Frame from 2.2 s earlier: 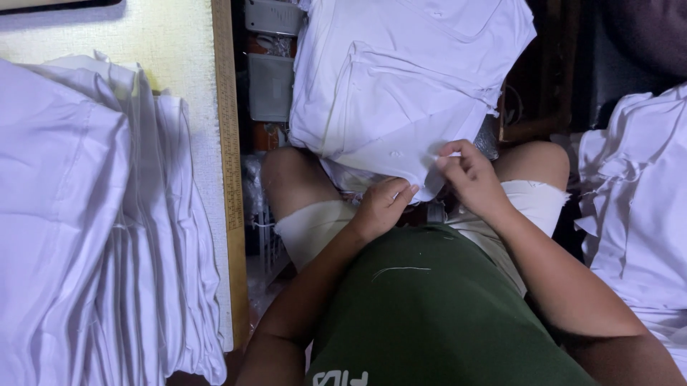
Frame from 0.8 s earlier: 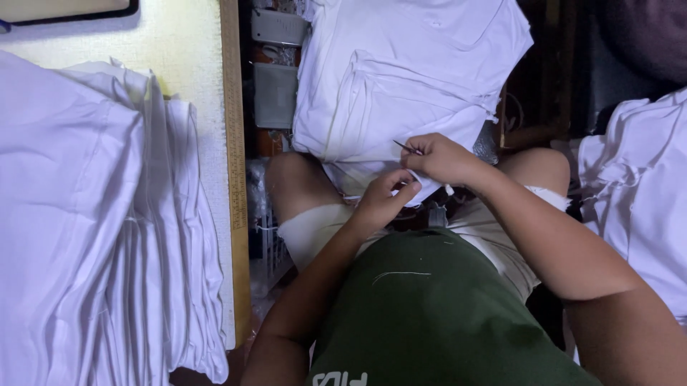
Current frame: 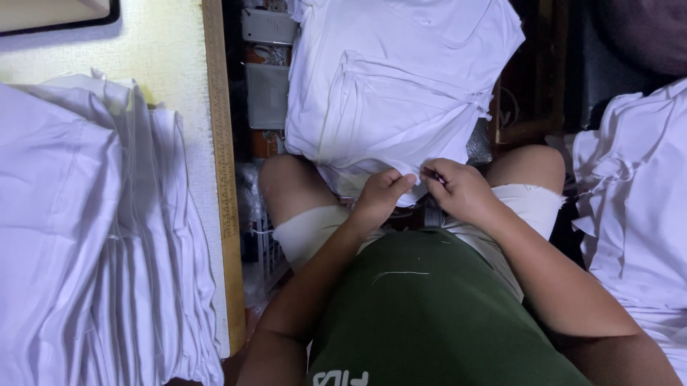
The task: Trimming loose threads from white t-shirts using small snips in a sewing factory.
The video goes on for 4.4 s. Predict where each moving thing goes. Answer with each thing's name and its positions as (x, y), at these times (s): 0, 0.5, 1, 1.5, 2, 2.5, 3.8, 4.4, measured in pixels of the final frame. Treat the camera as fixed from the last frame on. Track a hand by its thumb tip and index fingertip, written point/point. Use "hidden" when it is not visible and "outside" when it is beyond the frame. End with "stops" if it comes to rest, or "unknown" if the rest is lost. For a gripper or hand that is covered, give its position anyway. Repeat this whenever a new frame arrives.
small thread snips: (436, 176) (439, 177) (428, 176) (438, 189) (429, 181) (410, 182) (434, 185) (423, 187)
left hand: (412, 174)/(409, 186) (407, 168)/(400, 186) (409, 170)/(404, 188) (348, 96)/(339, 78) (381, 192)/(382, 196) (382, 174)/(386, 179) (395, 176)/(393, 192) (400, 180)/(400, 194)
right hand: (423, 180)/(420, 169) (438, 185)/(438, 171) (423, 181)/(423, 175) (428, 194)/(436, 190) (413, 180)/(413, 180) (398, 184)/(399, 186) (433, 183)/(430, 175) (417, 195)/(419, 184)

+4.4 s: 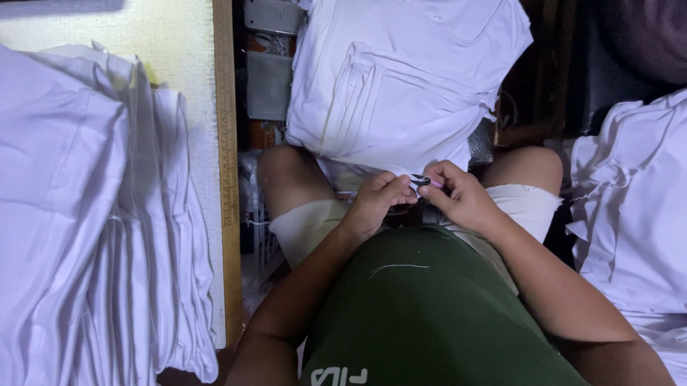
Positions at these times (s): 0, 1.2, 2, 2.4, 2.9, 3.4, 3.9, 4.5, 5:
small thread snips: (428, 182) (439, 192) (413, 195) (412, 177) (420, 147) (432, 183) (448, 176) (430, 187) (425, 186)
bundle of white t-shirts: (404, 84) (404, 84) (411, 68) (408, 79) (405, 75) (409, 76) (407, 79) stops
left hand: (407, 174)/(405, 189) (403, 168)/(404, 184) (355, 73)/(339, 52) (365, 173)/(370, 175) (408, 180)/(405, 180) (393, 148)/(399, 165) (411, 177)/(402, 195) (401, 175)/(401, 188) (401, 177)/(403, 190)
right hand: (422, 190)/(425, 179) (431, 190)/(434, 181) (408, 200)/(409, 189) (400, 182)/(399, 178) (410, 156)/(408, 162) (415, 186)/(419, 175) (425, 177)/(426, 179) (427, 193)/(428, 182) (420, 191)/(423, 183)

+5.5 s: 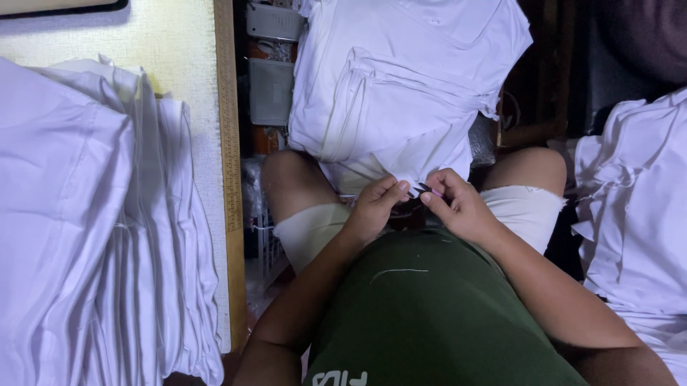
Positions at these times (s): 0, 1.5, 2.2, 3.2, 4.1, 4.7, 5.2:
small thread snips: (432, 191) (422, 148) (435, 158) (421, 159) (449, 161) (430, 107) (422, 91)
bundle of white t-shirts: (406, 84) (406, 81) (407, 76) (404, 74) (409, 76) (405, 60) (399, 53)
left hand: (403, 182)/(408, 192) (419, 186)/(413, 173) (403, 149)/(398, 168) (404, 152)/(403, 166) (399, 173)/(373, 140) (382, 98)/(354, 56) (398, 103)/(397, 78)
right hand: (423, 195)/(427, 187) (410, 158)/(412, 166) (421, 158)/(421, 153) (418, 162)/(419, 157) (447, 170)/(448, 153) (418, 116)/(421, 97) (400, 117)/(405, 52)

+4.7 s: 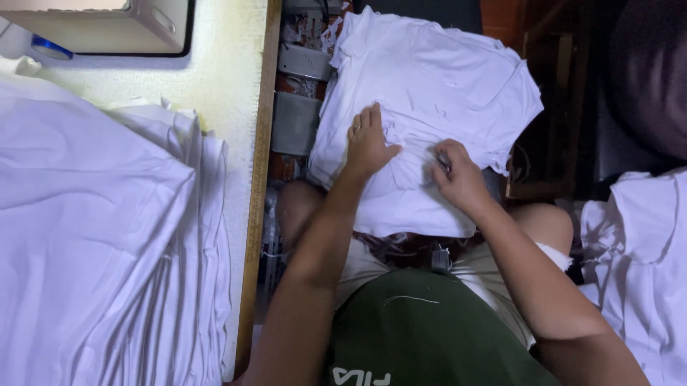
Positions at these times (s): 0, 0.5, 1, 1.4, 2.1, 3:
small thread snips: (443, 161) (437, 147) (505, 101) (483, 201) (368, 109) hidden
bundle of white t-shirts: (424, 116) (419, 111) (413, 97) (419, 124) (425, 117) (418, 110)
left hand: (399, 147)/(378, 107) (415, 155)/(415, 133) (379, 164)/(404, 157) (298, 158)/(323, 139) (354, 152)/(343, 140) (383, 124)/(356, 101)
right hand: (432, 167)/(436, 151) (415, 168)/(425, 112) (471, 124)/(476, 103) (478, 203)/(471, 184) (357, 126)/(360, 121) (381, 107)/(370, 86)

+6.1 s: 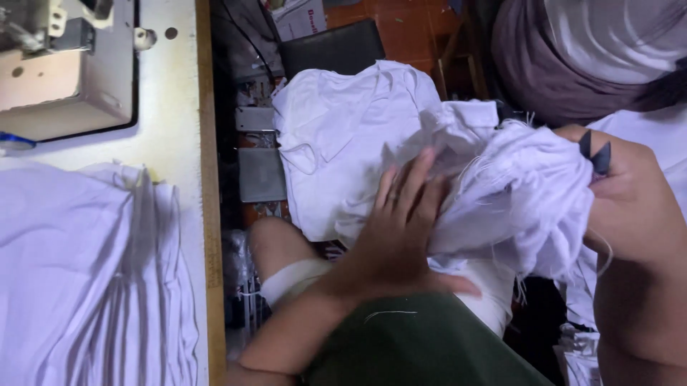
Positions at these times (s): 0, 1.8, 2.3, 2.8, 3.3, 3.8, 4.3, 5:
small thread snips: (595, 159) hidden (423, 245) (410, 222) (396, 198) (398, 190) (369, 162) (406, 197)
bundle of white t-shirts: (499, 193) (429, 78) (364, 151) (364, 147) (362, 146) (366, 150) (375, 147) (369, 139)
right hand: (617, 192)/(615, 153) (549, 131)/(546, 108) (421, 247)/(413, 238) (429, 160)/(437, 163) (385, 205)/(384, 204) (385, 198)/(385, 204) (360, 171)/(359, 172) (395, 202)/(394, 203)

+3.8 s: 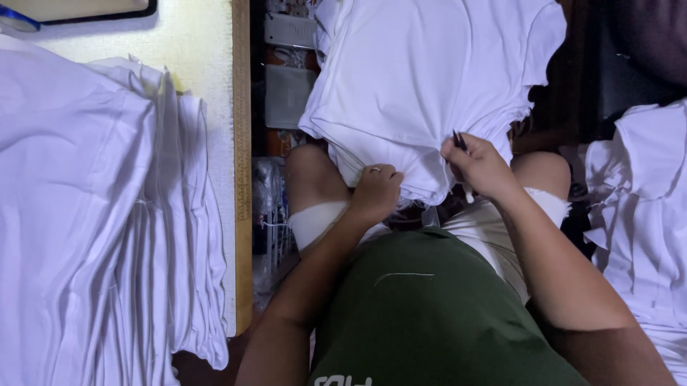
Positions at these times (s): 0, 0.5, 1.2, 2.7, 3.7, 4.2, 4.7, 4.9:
small thread snips: (460, 144) (432, 104) (466, 154) (446, 146) (437, 160) (449, 148) stops
bundle of white t-shirts: (427, 88) (440, 86) (435, 74) (437, 71) stops
left hand: (400, 185)/(398, 185) (417, 150)/(419, 153) (411, 136)/(410, 151) (414, 130)/(411, 147) stops
right hand: (442, 151)/(441, 159) (418, 114)/(416, 115) (451, 157)/(450, 159) (439, 154)/(442, 136) (437, 168)/(430, 155) (441, 157)/(447, 137) (443, 154)/(451, 137) (440, 152)/(446, 138)

